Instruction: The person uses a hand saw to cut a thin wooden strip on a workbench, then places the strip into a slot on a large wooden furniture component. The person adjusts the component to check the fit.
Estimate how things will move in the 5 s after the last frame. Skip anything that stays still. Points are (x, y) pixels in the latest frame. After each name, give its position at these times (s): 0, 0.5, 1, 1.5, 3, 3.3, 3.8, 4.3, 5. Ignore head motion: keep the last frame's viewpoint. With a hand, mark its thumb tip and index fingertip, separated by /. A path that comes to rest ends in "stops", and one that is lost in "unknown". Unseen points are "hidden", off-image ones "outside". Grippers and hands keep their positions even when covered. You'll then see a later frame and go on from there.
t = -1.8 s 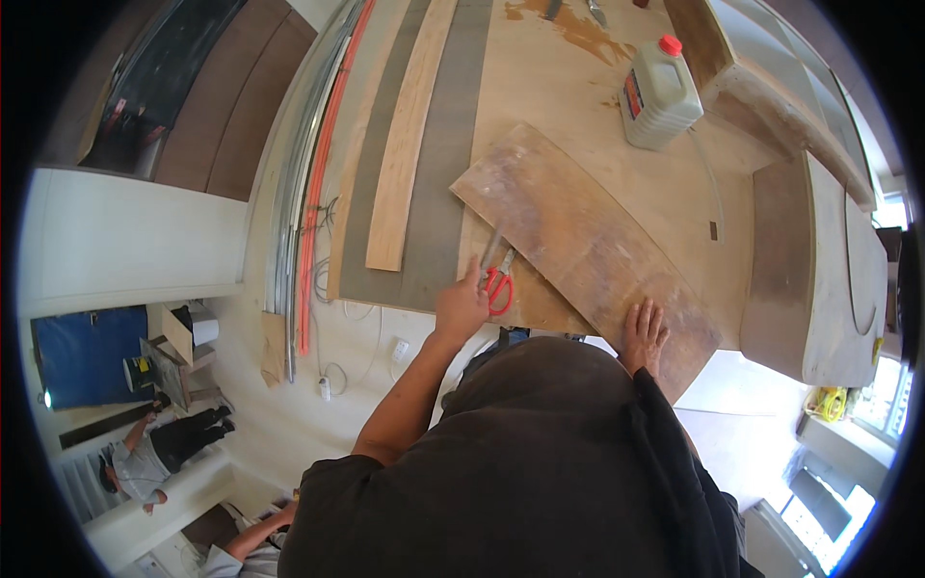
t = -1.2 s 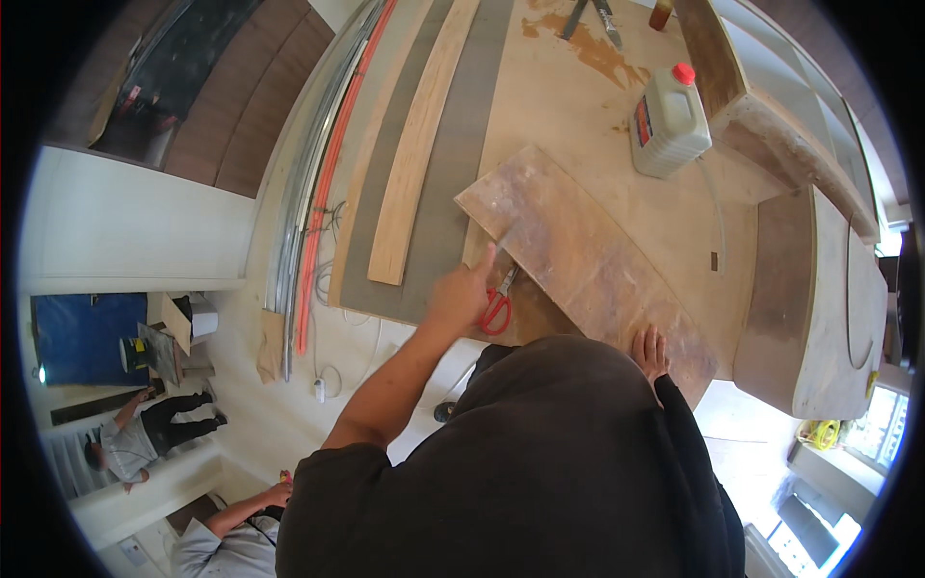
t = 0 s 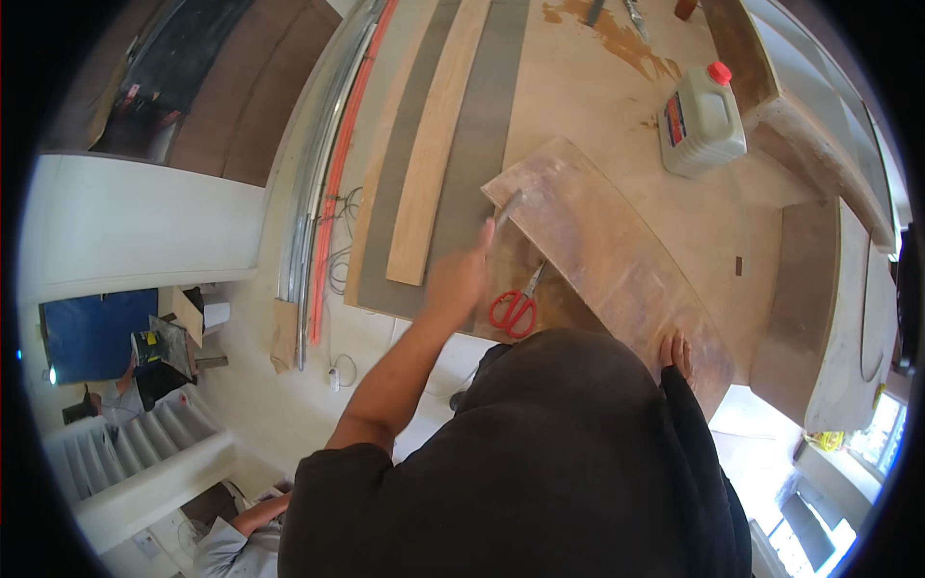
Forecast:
stained rectangular plywood panel: (613, 264) (611, 265) (610, 265) (610, 268) (621, 274) (625, 270) (627, 283) (630, 277) (647, 265)
metal file with green and black handle: (497, 221) (494, 241) (495, 219) (494, 187) (604, 323) (606, 317) (587, 282) (584, 269) (630, 237)
left hand: (479, 274)/(486, 230) (472, 287)/(478, 244) (468, 270)/(479, 226) (462, 236)/(472, 196) (555, 347)/(585, 315) (558, 341)/(585, 308) (546, 312)/(564, 274) (545, 299)/(561, 254) (592, 275)/(610, 232)
right hand: (661, 367)/(665, 338) (654, 368)/(661, 343) (660, 367)/(664, 344) (656, 366)/(662, 339) (661, 387)/(670, 337) (666, 384)/(675, 333) (653, 380)/(665, 329) (661, 380)/(671, 327) (693, 375)/(691, 314)

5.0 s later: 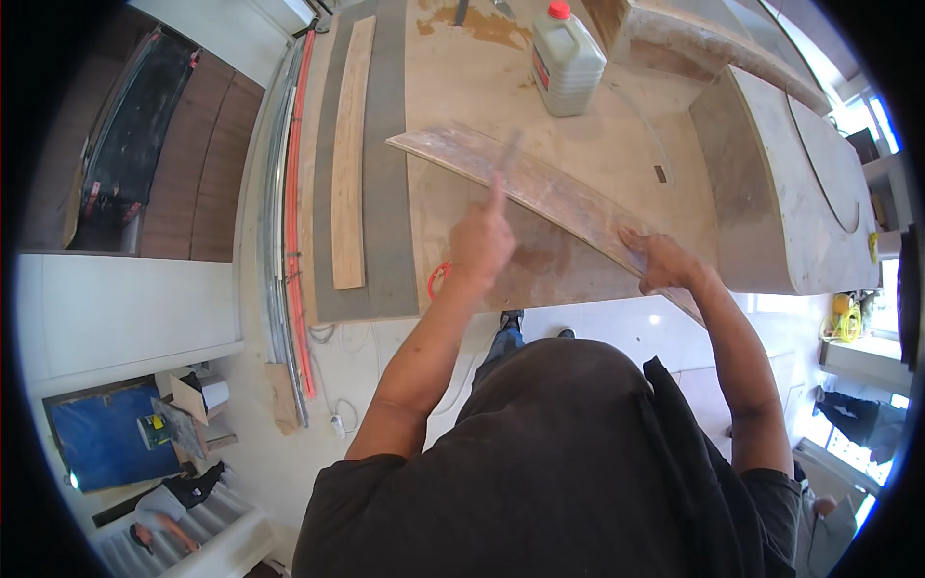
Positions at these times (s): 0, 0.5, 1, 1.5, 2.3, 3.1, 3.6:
stained rectangular plywood panel: (558, 199) (559, 198) (549, 200) (543, 225) (545, 225) (564, 240) (571, 244)
metal file with green and black handle: (503, 165) (419, 161) (371, 168) (386, 229) (373, 252) stops
left hand: (499, 221)/(498, 175) (422, 216)/(420, 167) (383, 204)/(371, 178) (392, 245)/(376, 233) (480, 247)/(463, 212) (557, 339)/(560, 297) (582, 352)/(597, 323)
right hand: (649, 286)/(622, 230) (654, 284)/(626, 228) (643, 295)/(622, 234) (617, 312)/(607, 260) (616, 312)/(607, 266) (661, 382)/(687, 368) (668, 339)/(655, 337)

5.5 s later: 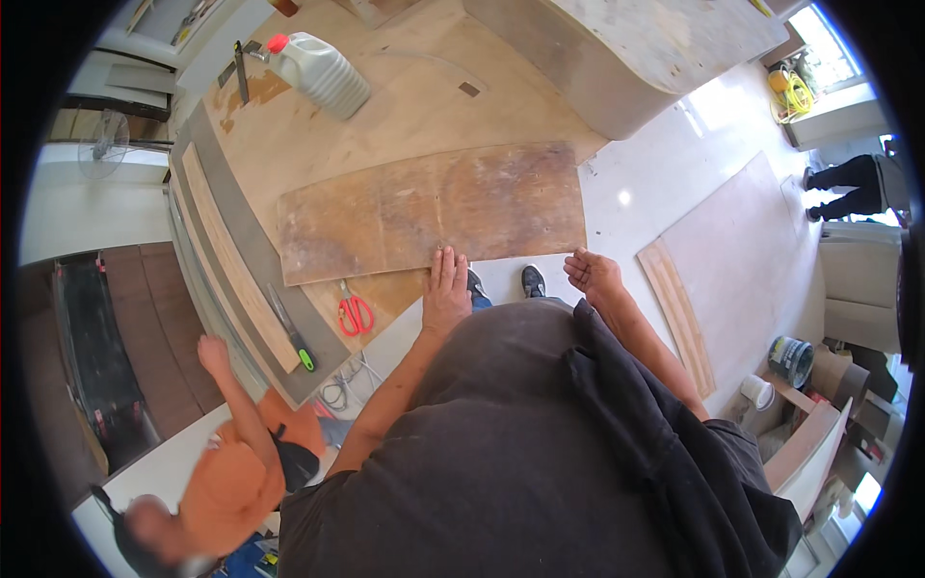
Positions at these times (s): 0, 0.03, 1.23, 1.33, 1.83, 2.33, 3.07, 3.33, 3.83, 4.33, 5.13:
stained rectangular plywood panel: (431, 208) (431, 209) (431, 210) (430, 209) (423, 214) (417, 213) (411, 215) (411, 215) (417, 212) (416, 212) (409, 213)
left hand: (469, 292)/(462, 256) (469, 292)/(462, 256) (470, 290)/(462, 255) (470, 289)/(462, 256) (483, 298)/(485, 277) (421, 287)/(417, 284) (411, 305)/(408, 301) (383, 309)/(377, 305) (420, 268)/(386, 250) (333, 254)/(307, 260) (445, 276)/(423, 246)
right hand: (579, 248)/(572, 254) (579, 248)/(572, 254) (578, 251)/(572, 256) (583, 248)/(577, 253) (584, 244)/(585, 251) (491, 270)/(487, 265) (506, 260)/(509, 259) (600, 232)/(604, 239) (573, 218)/(575, 230) (593, 218)/(588, 229) (591, 221)/(588, 232)

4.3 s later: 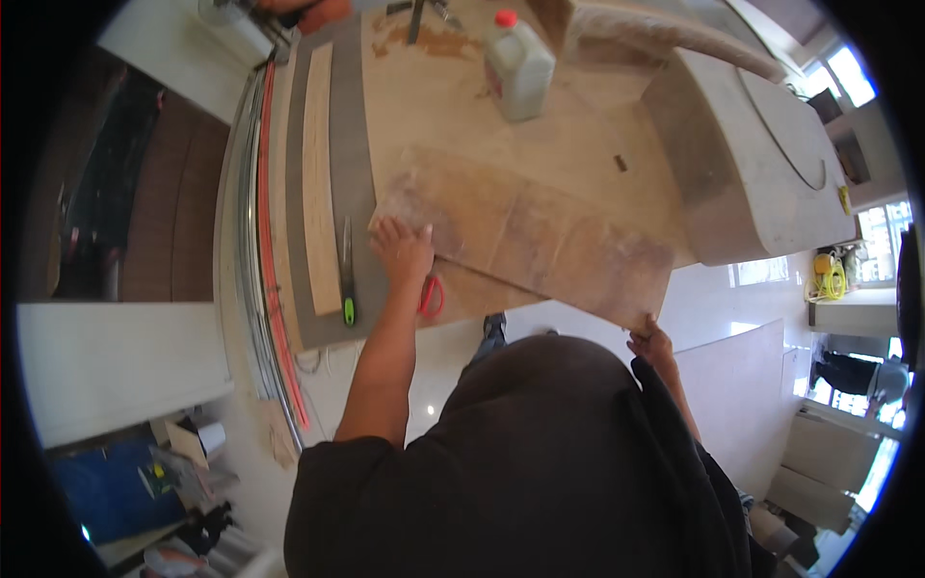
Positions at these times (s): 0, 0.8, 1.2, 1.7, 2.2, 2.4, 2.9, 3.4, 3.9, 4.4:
stained rectangular plywood panel: (523, 236) (526, 234) (524, 236) (526, 235) (579, 234) (579, 234) (579, 234) (550, 236) (602, 280) (757, 247)
left hand: (426, 229)/(394, 221) (526, 304)/(520, 268) (469, 247)/(450, 220) (546, 328)/(553, 303) (571, 195)/(528, 128) (682, 315)/(697, 247) (478, 253)/(458, 242) (401, 201)/(383, 202) (396, 175)/(403, 190) (707, 295)/(740, 181)
right hand: (652, 314)/(640, 321) (653, 316)/(641, 324) (654, 316)/(640, 323) (657, 314)/(640, 321) (663, 291)/(620, 294) (695, 248)/(634, 226) (709, 289)/(698, 296) (646, 296)/(652, 302) (711, 368)/(695, 353) (697, 433)/(689, 400)

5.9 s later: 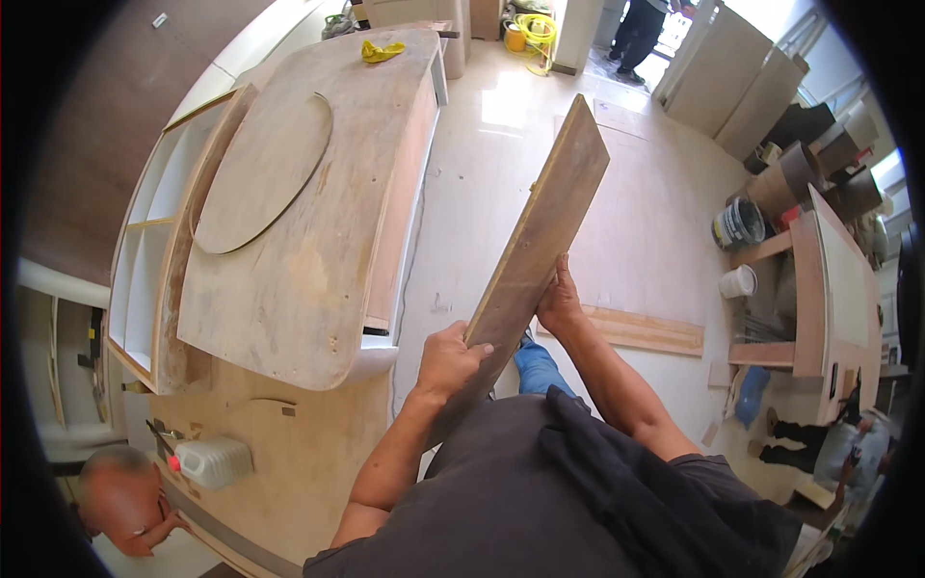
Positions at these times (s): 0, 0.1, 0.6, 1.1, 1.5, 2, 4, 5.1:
stained rectangular plywood panel: (528, 260) (533, 236) (553, 143) (562, 145) (545, 162) (545, 145) (500, 181) (528, 188)
left hand: (491, 346)/(480, 333) (498, 330)/(484, 316) (547, 179)/(530, 164) (553, 140)/(552, 146) (521, 185)/(499, 183) (522, 256)/(500, 249) (467, 284)/(451, 289) (460, 278)/(442, 281)
right hand: (567, 252)/(533, 247) (561, 235)/(523, 237) (528, 201)/(497, 205) (527, 193)/(492, 195) (537, 204)/(504, 209) (539, 179)/(505, 189) (527, 178)/(509, 183) (548, 194)/(524, 205)

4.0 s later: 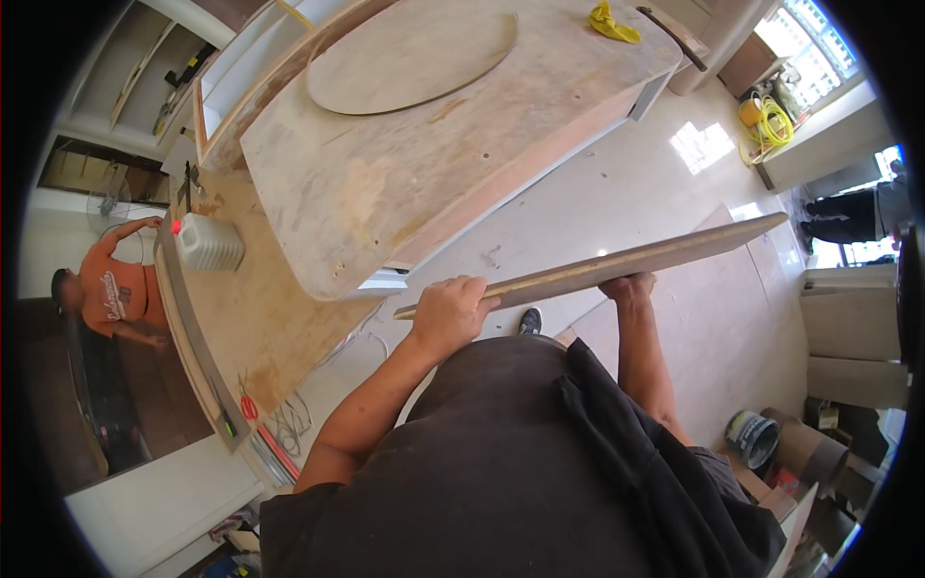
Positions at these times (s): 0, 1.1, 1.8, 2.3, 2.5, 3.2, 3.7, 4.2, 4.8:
stained rectangular plywood panel: (596, 269) (596, 292) (562, 249) (535, 201) (527, 194) (518, 193) (515, 192) (531, 174) (533, 177)
left hand: (495, 304)/(479, 295) (494, 295)/(481, 279) (423, 312)/(402, 301) (422, 281)/(397, 282) (421, 274)/(397, 283) (411, 274)/(391, 283) (427, 275)/(397, 276) (449, 286)/(447, 289) (421, 278)/(416, 279)
right hand: (644, 251)/(627, 239) (644, 283)/(619, 269) (637, 212)/(608, 195) (591, 150)/(563, 144) (579, 142)/(551, 139) (563, 148)/(534, 151) (562, 149)/(536, 152) (571, 142)/(553, 147) (565, 145)/(543, 152)

